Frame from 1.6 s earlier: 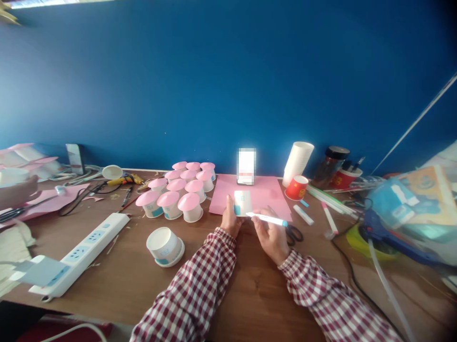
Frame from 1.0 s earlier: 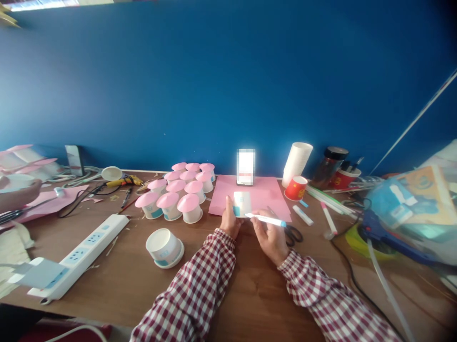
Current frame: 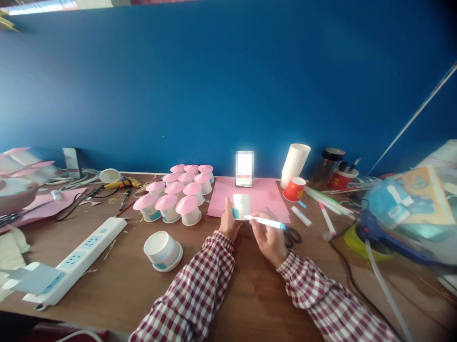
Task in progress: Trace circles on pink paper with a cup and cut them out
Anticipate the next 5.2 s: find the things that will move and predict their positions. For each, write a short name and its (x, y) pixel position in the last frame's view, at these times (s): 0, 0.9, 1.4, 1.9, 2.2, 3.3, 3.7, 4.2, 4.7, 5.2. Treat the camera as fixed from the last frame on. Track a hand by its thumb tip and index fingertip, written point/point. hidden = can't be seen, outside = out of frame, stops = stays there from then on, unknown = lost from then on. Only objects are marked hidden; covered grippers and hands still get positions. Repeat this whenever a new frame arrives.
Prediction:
white marker with blue end: (266, 221) (269, 219) (268, 219) (268, 218) (270, 218) (272, 215) (272, 214) (273, 213) (275, 213) (275, 220)
right hand: (253, 221)/(251, 218) (255, 219)/(252, 220) (256, 219)/(253, 220) (257, 218)/(254, 219) (257, 217)/(254, 219) (260, 215)/(257, 218) (261, 214)/(258, 217) (263, 213)/(259, 217) (266, 210)/(263, 218) (267, 208)/(265, 208)

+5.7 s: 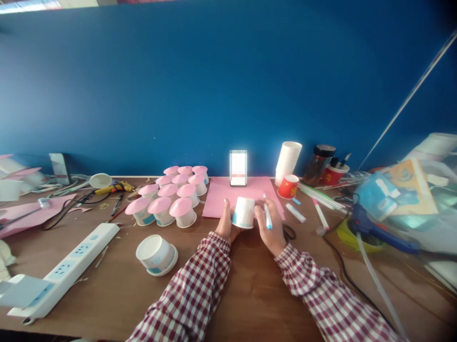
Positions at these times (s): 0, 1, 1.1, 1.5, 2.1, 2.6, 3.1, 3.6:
white paper cup with blue print: (243, 213) (250, 211) (251, 210) (251, 207) (248, 207) stops
left hand: (228, 197)/(253, 203) (227, 197)/(251, 201) (225, 198)/(247, 201) stops
right hand: (258, 207)/(258, 202) (261, 207)/(265, 199) stops

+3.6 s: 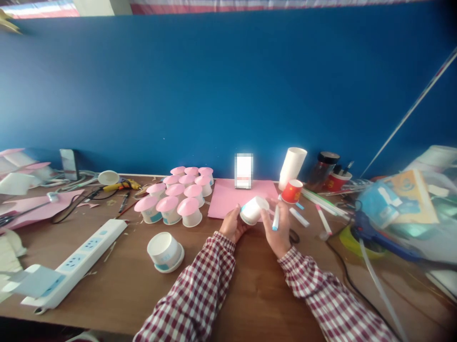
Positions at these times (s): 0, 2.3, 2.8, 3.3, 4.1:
white paper cup with blue print: (253, 211) (161, 234) (164, 249) stops
white marker with blue end: (276, 217) (182, 228) (173, 243) (253, 212) (273, 214)
left hand: (240, 203)/(249, 204) (263, 219)/(263, 220) (263, 219)/(262, 220) unknown
right hand: (263, 211)/(271, 200) (161, 235)/(163, 209) (161, 245)/(160, 232) (255, 212)/(246, 198) (271, 218)/(264, 219)

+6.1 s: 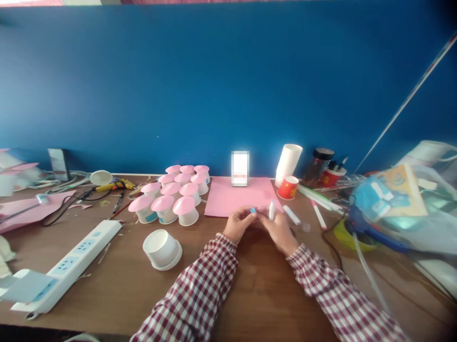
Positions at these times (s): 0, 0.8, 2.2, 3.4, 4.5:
white marker with blue end: (271, 211) (261, 212) (257, 217) (298, 197) (310, 207)
blue marker cap: (253, 211) (241, 203) (244, 212) (285, 191) (295, 200)
white glue stick: (292, 215) (292, 215) (292, 215) (292, 215) (259, 214)
left hand: (257, 213)/(256, 209) (239, 200)/(240, 202) (242, 203)/(244, 208) (240, 203)/(242, 202) (264, 220)/(263, 207)
right hand: (257, 212)/(258, 212) (260, 216)/(257, 212) (256, 221)/(250, 214) (299, 202)/(297, 202) (262, 218)/(258, 213)

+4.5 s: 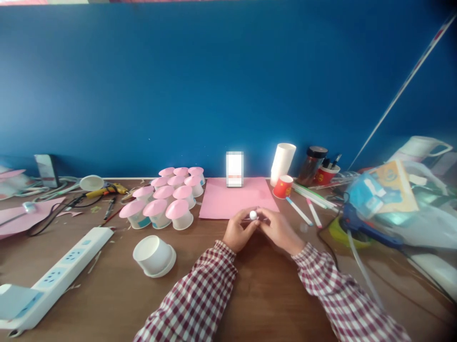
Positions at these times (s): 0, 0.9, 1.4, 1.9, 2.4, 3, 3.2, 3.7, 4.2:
clear glue stick cap: (303, 228) (276, 218) (262, 212) (261, 215) (262, 216) (260, 217) (263, 215) hidden hidden
left hand: (259, 222)/(257, 208) (253, 217)/(251, 208) (256, 219)/(256, 213) (256, 220)/(256, 214) (256, 221)/(257, 215) (257, 220)/(258, 217) (256, 219)/(255, 212) (251, 215)/(257, 220) (248, 214)/(256, 219)
right hand: (257, 219)/(252, 214) (286, 216)/(287, 212) (268, 213)/(261, 208) (267, 215)/(259, 209) (265, 217)/(260, 212) (262, 218)/(259, 216) (265, 213)/(262, 212) (290, 206)/(287, 198) (252, 201)/(250, 193)

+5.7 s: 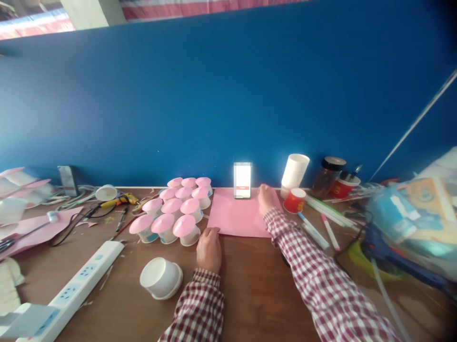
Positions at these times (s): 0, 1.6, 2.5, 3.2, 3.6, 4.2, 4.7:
pink paper sheet: (244, 213) (246, 210) (241, 212) (240, 213) (240, 214) (242, 240) (241, 248)
left hand: (215, 233)/(220, 229) (240, 234)/(242, 228) (237, 226)/(236, 227) (236, 226)/(236, 228) (237, 230)/(238, 230) (233, 266)/(232, 268) (234, 270)/(230, 274)

